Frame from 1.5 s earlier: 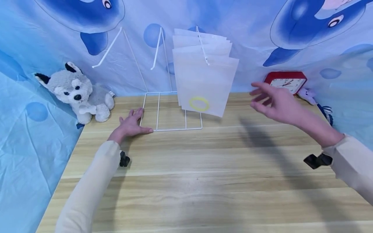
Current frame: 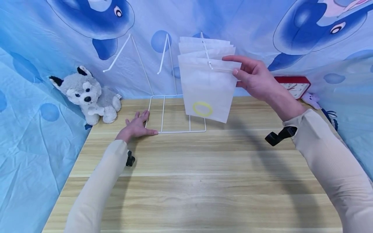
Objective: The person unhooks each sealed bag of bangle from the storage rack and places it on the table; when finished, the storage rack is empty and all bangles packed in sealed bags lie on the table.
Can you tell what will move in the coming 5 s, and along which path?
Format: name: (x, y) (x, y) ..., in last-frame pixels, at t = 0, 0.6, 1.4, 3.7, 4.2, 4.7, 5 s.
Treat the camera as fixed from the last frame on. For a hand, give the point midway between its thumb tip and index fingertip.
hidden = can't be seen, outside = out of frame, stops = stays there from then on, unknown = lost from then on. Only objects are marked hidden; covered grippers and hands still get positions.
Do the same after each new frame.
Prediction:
white sealed bag with yellow bangle: (209, 89) (212, 96) (235, 107) (310, 127) (305, 132) (302, 134) (301, 134)
right hand: (224, 63) (229, 65) (258, 76) (331, 95) (322, 100) (321, 106) (319, 107)

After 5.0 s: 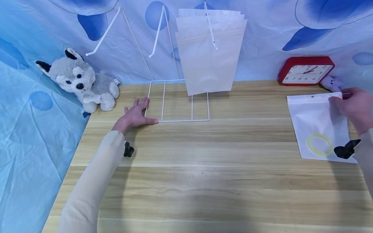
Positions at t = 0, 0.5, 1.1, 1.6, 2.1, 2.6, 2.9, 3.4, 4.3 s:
white sealed bag with yellow bangle: (320, 127) (317, 127) (310, 141) stops
white sealed bag with pale bangle: (210, 58) (210, 58) (210, 58) (210, 58) (210, 58) (211, 61) (212, 61) (210, 62) (212, 72)
right hand: (341, 93) (337, 95) (291, 73) (252, 36) (246, 26) (237, 28) (227, 27) (219, 28) (222, 37)

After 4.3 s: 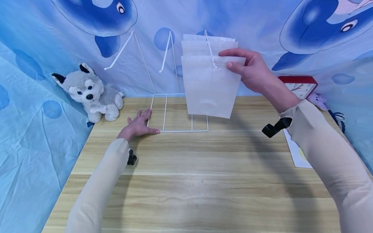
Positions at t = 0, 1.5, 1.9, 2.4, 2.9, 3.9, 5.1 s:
white sealed bag with pale bangle: (212, 86) (233, 99) (257, 105) (277, 113) (273, 112) (261, 117) (258, 119)
right hand: (220, 57) (249, 67) (275, 78) (300, 87) (291, 84) (268, 88) (262, 95)

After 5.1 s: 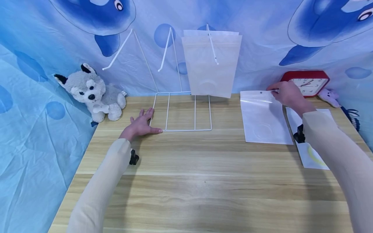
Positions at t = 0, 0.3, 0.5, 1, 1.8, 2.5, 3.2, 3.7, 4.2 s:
right hand: (269, 92) (267, 93) (266, 93) (266, 94) (257, 66) (240, 42) (231, 45) (221, 40) (220, 40)

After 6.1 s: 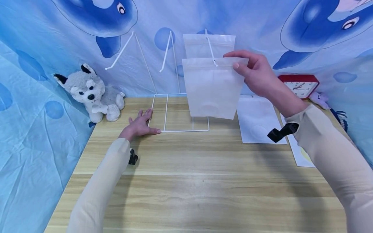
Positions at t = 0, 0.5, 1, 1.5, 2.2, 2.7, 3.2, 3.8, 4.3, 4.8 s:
white sealed bag with gray bangle: (214, 88) (216, 92) (222, 100) (229, 125) (229, 155) (226, 156) (224, 158) (223, 159) (224, 162) (223, 165)
right hand: (226, 58) (230, 62) (239, 70) (248, 101) (242, 125) (235, 121) (229, 125) (227, 128) (227, 130) (225, 132)

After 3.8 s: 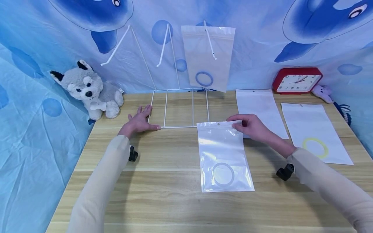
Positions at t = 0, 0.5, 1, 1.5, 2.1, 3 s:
right hand: (228, 124) (228, 126) (226, 128) (226, 123) (236, 52) unknown

